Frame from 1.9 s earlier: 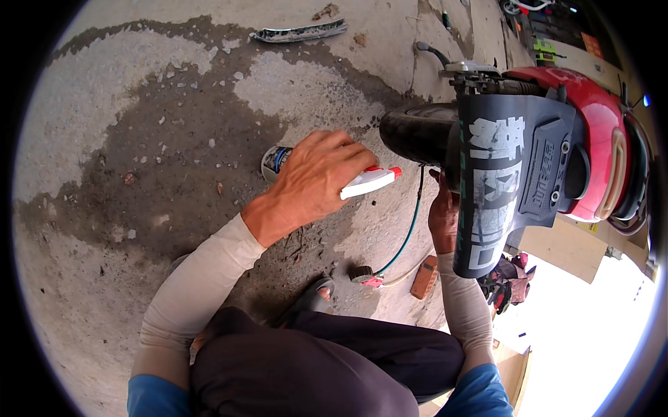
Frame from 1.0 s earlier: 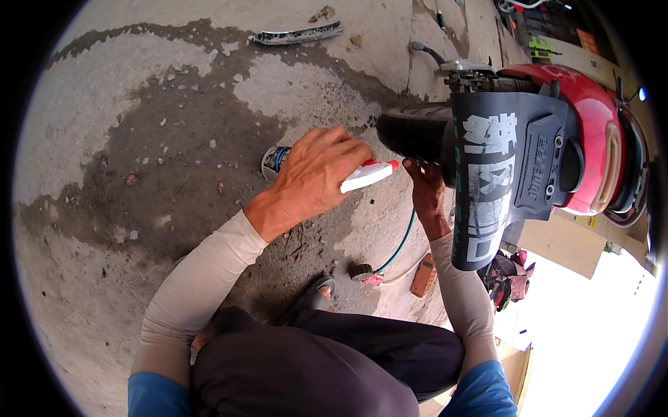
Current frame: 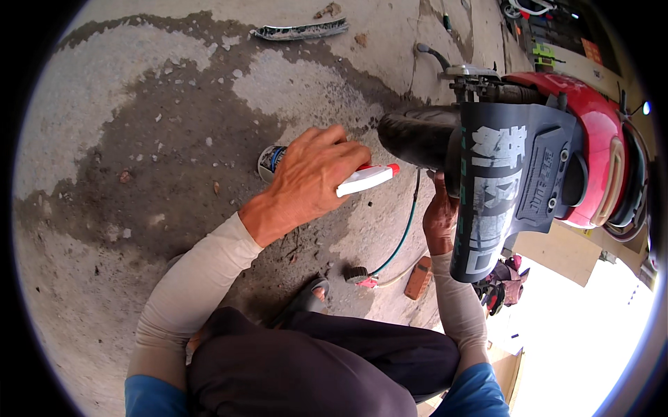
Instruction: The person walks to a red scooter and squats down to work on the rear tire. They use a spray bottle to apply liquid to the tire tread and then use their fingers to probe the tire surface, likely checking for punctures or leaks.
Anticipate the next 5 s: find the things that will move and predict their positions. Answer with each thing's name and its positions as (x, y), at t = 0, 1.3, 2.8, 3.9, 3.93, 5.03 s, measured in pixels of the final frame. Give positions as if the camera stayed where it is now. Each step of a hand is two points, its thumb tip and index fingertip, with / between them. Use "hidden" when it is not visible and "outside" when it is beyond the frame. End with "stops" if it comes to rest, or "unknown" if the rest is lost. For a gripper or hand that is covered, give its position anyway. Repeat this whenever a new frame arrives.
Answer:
right hand: (467, 192)/(465, 170) (477, 200)/(468, 179) (427, 174)/(446, 159) (409, 171)/(424, 155) (411, 173)/(426, 158) (419, 171)/(439, 161)

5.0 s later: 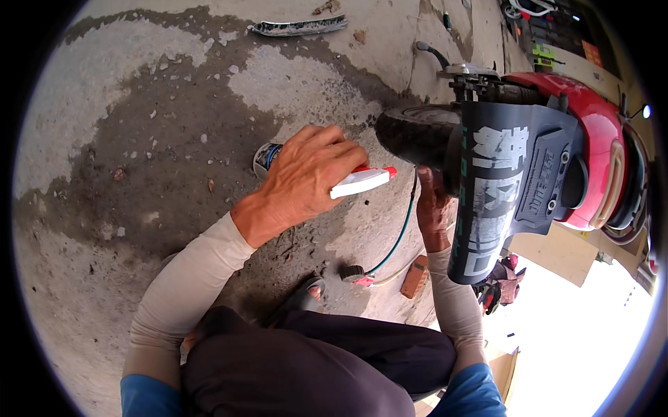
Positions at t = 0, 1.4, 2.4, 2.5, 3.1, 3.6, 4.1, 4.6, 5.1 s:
right hand: (417, 170)/(438, 160) (419, 172)/(439, 165) (380, 184)/(414, 145) (380, 185)/(415, 147) (446, 186)/(442, 169) (423, 172)/(442, 155) (423, 171)/(449, 152) (420, 168)/(445, 152) (415, 172)/(428, 163)

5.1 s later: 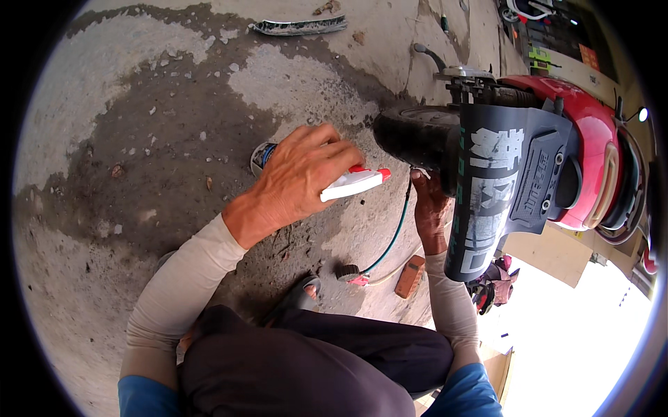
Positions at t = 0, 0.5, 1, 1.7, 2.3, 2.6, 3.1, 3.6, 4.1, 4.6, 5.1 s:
right hand: (412, 173)/(425, 163) (419, 169)/(439, 156) (425, 172)/(445, 157) (418, 169)/(432, 160) (414, 172)/(432, 162) (413, 168)/(432, 160) (407, 169)/(417, 164) (427, 175)/(431, 166) (419, 172)/(430, 161) (402, 166)/(418, 162) (415, 170)/(425, 161)

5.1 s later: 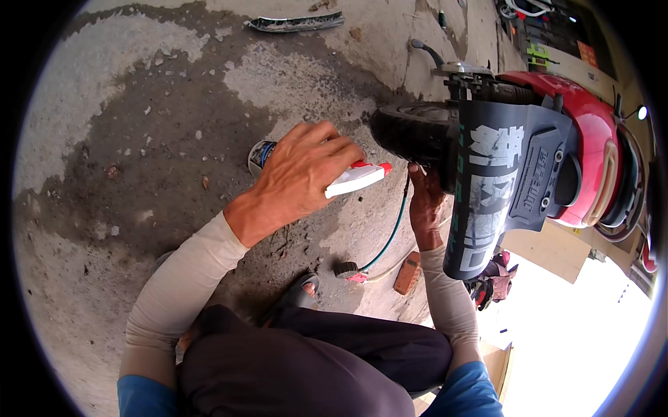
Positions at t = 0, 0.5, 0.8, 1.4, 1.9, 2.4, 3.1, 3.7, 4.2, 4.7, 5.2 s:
right hand: (412, 167)/(422, 158) (415, 166)/(425, 156) (420, 170)/(439, 156) (404, 172)/(422, 159) (412, 169)/(434, 156) (410, 167)/(425, 154) (422, 167)/(444, 153) (416, 170)/(430, 157) (416, 171)/(448, 155) (407, 171)/(428, 153) (422, 173)/(448, 158)

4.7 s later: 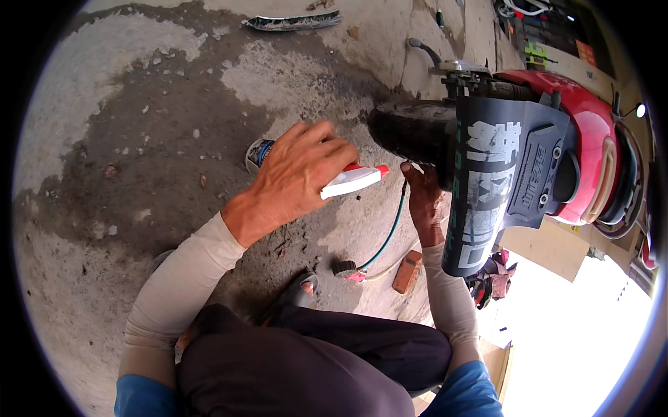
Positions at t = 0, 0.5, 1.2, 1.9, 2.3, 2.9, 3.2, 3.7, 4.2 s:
right hand: (407, 170)/(427, 152) (421, 171)/(447, 157) (422, 171)/(441, 156) (413, 162)/(431, 145) (422, 170)/(447, 151) (405, 166)/(426, 150) (413, 171)/(426, 159) (420, 170)/(440, 152) (417, 173)/(434, 156)

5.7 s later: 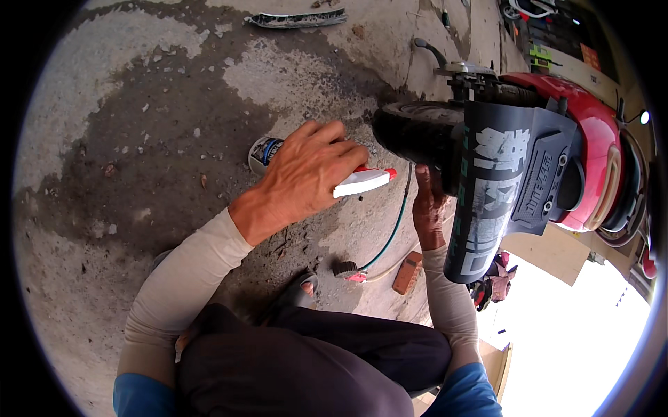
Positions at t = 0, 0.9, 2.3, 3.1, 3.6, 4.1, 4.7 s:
right hand: (418, 170)/(440, 154) (413, 168)/(418, 165) (400, 170)/(415, 159) (414, 171)/(432, 164) (412, 169)/(428, 164) (380, 213)/(376, 208) outside

